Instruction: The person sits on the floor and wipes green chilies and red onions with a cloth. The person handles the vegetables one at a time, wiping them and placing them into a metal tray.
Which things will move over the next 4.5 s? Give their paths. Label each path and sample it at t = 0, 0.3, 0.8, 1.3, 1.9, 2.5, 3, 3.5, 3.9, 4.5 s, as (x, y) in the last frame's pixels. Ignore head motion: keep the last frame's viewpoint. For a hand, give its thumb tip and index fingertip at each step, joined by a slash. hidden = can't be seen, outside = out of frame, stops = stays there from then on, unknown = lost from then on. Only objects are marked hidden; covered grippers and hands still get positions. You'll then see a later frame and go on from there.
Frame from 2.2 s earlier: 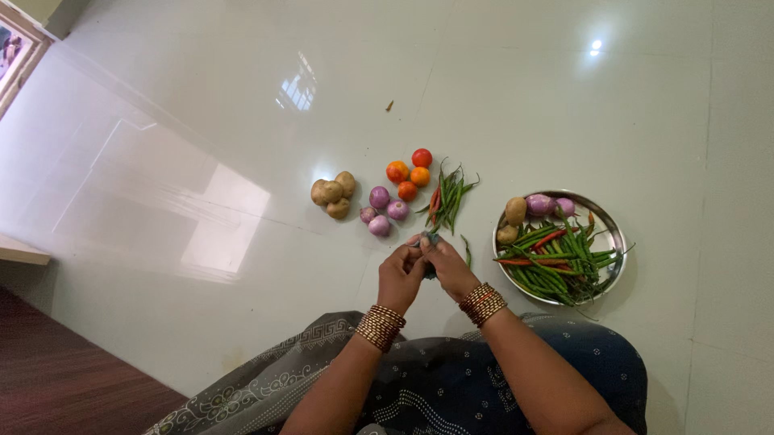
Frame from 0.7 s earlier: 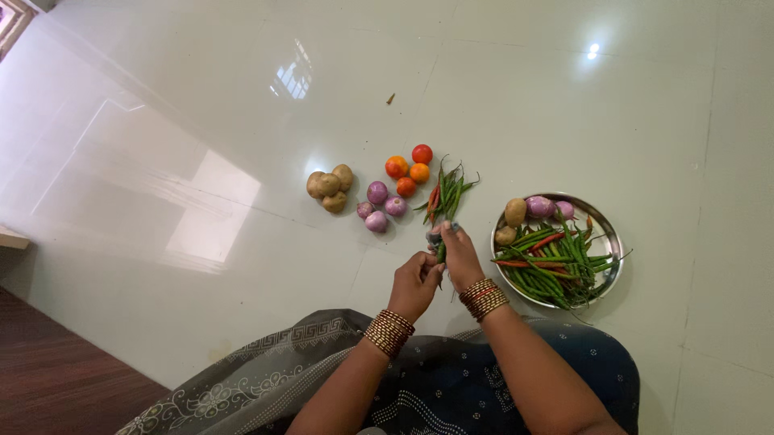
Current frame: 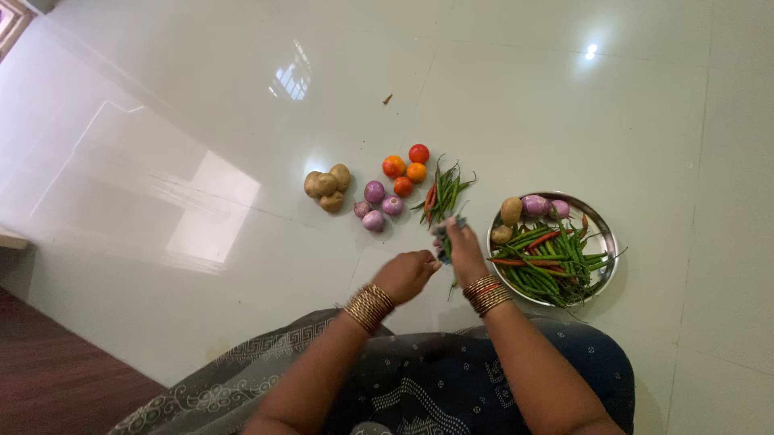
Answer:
blue-grey cloth: (444, 238) (461, 233) (465, 233) (461, 231) (456, 235) (452, 236) (455, 238) (466, 235) (436, 228) (434, 205)
green chili: (447, 245) (466, 235) (470, 239) (468, 236) (462, 241) (458, 245) (460, 246) (469, 250) (434, 242) (425, 218)
left hand: (438, 266)/(430, 267) (324, 288)/(309, 275) (311, 357)/(299, 358) (318, 277)/(316, 277) (325, 323)/(323, 322) (324, 345)/(321, 342) (314, 317)/(308, 308) (293, 254)/(284, 238) (338, 251)/(335, 235) (420, 237)/(415, 235)
right hand: (454, 217)/(439, 231) (471, 209)/(458, 222) (473, 211)/(462, 224) (470, 209)/(459, 222) (463, 214)/(452, 226) (459, 216)/(447, 228) (460, 218)/(448, 230) (463, 229)/(456, 223) (428, 225)/(424, 224) (431, 199)/(422, 195)

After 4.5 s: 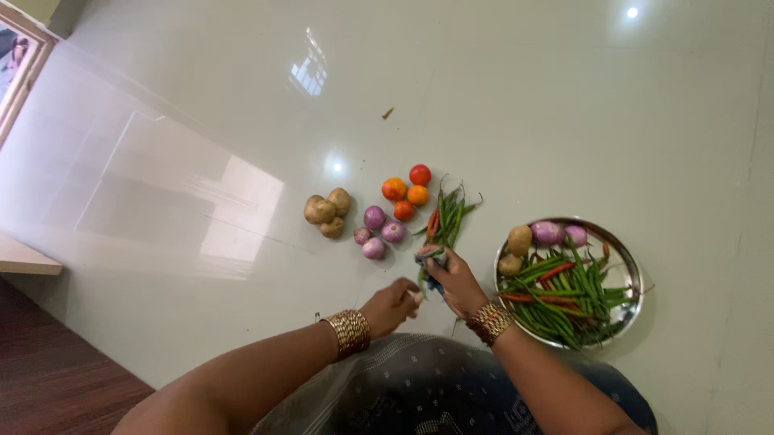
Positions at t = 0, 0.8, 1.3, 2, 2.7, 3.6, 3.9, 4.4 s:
blue-grey cloth: (432, 262) (436, 245) (434, 243) (431, 242) (426, 249) (414, 255) (421, 250) (413, 256)
green chili: (423, 277) (432, 256) (435, 256) (429, 254) (426, 259) (425, 260) (424, 260) hidden
left hand: (420, 299)/(416, 294) (435, 265)/(438, 276) (435, 265)/(438, 279) (431, 262)/(432, 270) (428, 266)/(430, 274) (407, 257)/(412, 254) (423, 265)/(430, 278) (406, 260)/(418, 276)
right hand: (427, 257)/(420, 251) (442, 233)/(431, 241) (437, 231)/(429, 245) (434, 229)/(426, 243) (435, 232)/(423, 245) (416, 243)/(401, 257) (433, 231)/(416, 250) (416, 241)/(398, 259)

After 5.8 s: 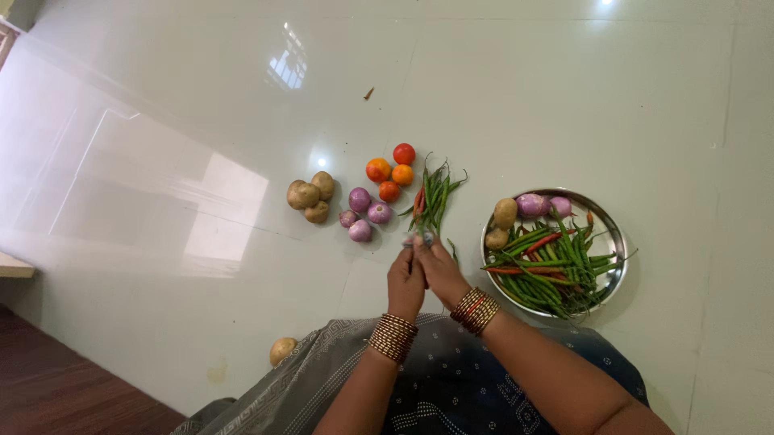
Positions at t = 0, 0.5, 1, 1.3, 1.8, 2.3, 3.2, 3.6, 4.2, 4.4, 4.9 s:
blue-grey cloth: (418, 242) (448, 247) (543, 216) (596, 175) (585, 167) (467, 230) (423, 246) (430, 245) (434, 242) (452, 231) (437, 237)
green chili: hidden (430, 241) (431, 215) hidden hidden hidden hidden hidden hidden hidden hidden
green chili: (455, 254) (455, 254) (455, 254) (455, 254) (475, 241) (447, 242) hidden hidden (439, 255) (455, 252) (443, 252)
left hand: (420, 254)/(429, 252) (425, 254)/(432, 262) (434, 231)/(429, 231) (448, 194)/(443, 192) (478, 261)/(463, 254) (448, 260)/(441, 263) (432, 258)/(427, 261) (444, 264)/(436, 267) (440, 262)/(438, 266) (455, 269)/(455, 273) (443, 265)/(445, 270)
right hand: (419, 237)/(409, 244) (460, 225)/(448, 231) (577, 197)/(546, 196) (629, 158)/(604, 154) (616, 145)/(590, 144) (479, 209)/(463, 214) (439, 241)/(417, 248) (439, 237)/(427, 248) (446, 229)/(429, 239) (465, 211)/(446, 223) (450, 222)/(433, 237)

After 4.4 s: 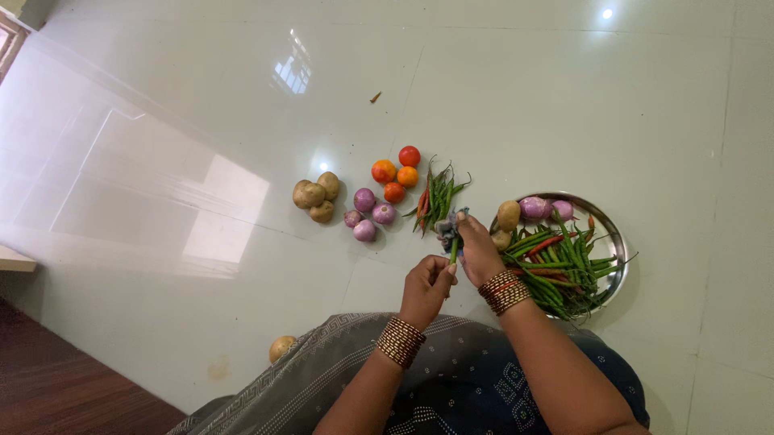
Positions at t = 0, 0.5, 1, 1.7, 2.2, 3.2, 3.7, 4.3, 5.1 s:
blue-grey cloth: (450, 230) (435, 235) (420, 239) (418, 242) (428, 240) (433, 237) (420, 245) (418, 245) (426, 244)
green chili: (453, 249) (441, 249) hidden hidden (435, 254) (438, 254) hidden hidden (427, 255)
left hand: (452, 267)/(452, 271) (440, 263)/(442, 267) (428, 257)/(432, 266) (426, 259)/(432, 268) (433, 261)/(440, 268) (435, 262)/(444, 269) (425, 258)/(432, 268) (422, 257)/(428, 272) (428, 262)/(438, 271)
right hand: (463, 210)/(444, 221) (448, 221)/(431, 235) (426, 231)/(423, 249) (424, 236)/(414, 247) (439, 225)/(423, 233) (444, 222)/(430, 232) (420, 238)/(414, 246) (424, 235)/(417, 238) (432, 228)/(418, 242)

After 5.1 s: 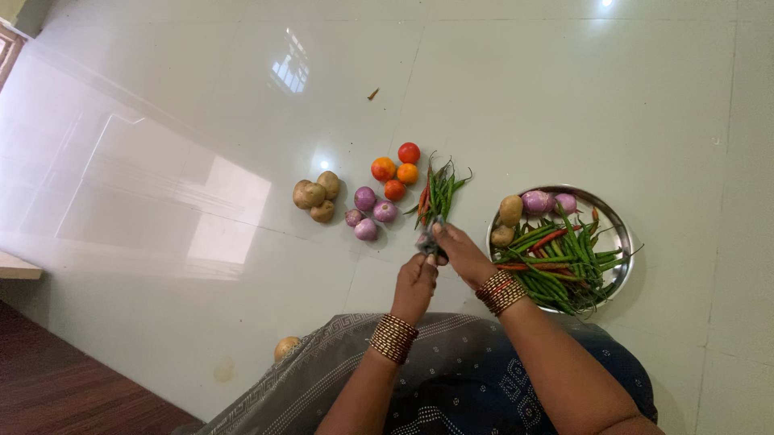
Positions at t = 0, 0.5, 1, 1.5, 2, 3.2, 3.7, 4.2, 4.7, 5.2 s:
blue-grey cloth: (431, 240) (434, 237) (451, 224) (448, 227) (430, 238) (453, 221) (434, 240) (439, 229) (424, 239) (443, 234)
green chili: (433, 251) (437, 250) (453, 244) (450, 247) (435, 251) (436, 232) (403, 243) (415, 230) (430, 237) (444, 244)
left hand: (433, 258)/(444, 267) (434, 256)/(441, 262) (446, 260)/(458, 269) (445, 259)/(457, 271) (434, 256)/(445, 268) (423, 249)/(429, 247) (418, 243)/(419, 233) (416, 244)/(426, 248) (429, 251)/(428, 255) (444, 256)/(441, 262)
right hand: (436, 224)/(423, 238) (448, 218)/(431, 233) (464, 205)/(446, 220) (457, 208)/(440, 224) (433, 225)/(422, 244) (460, 200)/(454, 219) (435, 221)/(425, 235) (450, 214)/(431, 225) (434, 232)/(416, 243) (454, 211)/(438, 218)

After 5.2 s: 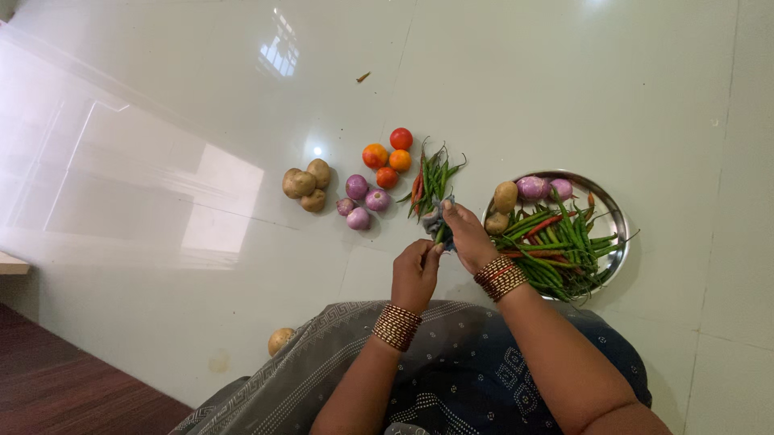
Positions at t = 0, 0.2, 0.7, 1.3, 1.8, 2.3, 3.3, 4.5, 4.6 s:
blue-grey cloth: (438, 224) (421, 230) (437, 220) (423, 234) (430, 257) (437, 264) (434, 272) (430, 264) (431, 264)
green chili: (439, 234) (439, 235) (438, 236) (438, 219) (448, 239) (446, 278) (440, 284) (452, 257) (453, 257)
left hand: (439, 246)/(436, 252) (425, 241)/(430, 253) (439, 246)/(444, 256) (433, 245)/(437, 269) (443, 272)/(440, 282) (441, 288)/(441, 295) (432, 293)/(435, 301) (431, 284)/(429, 289) (431, 285)/(430, 288)
right hand: (448, 201)/(432, 208) (423, 217)/(413, 236) (448, 197)/(429, 211) (439, 221)/(427, 241) (447, 244)/(425, 255) (457, 251)/(434, 265) (453, 253)/(445, 275) (448, 257)/(432, 267) (451, 258)/(432, 263)

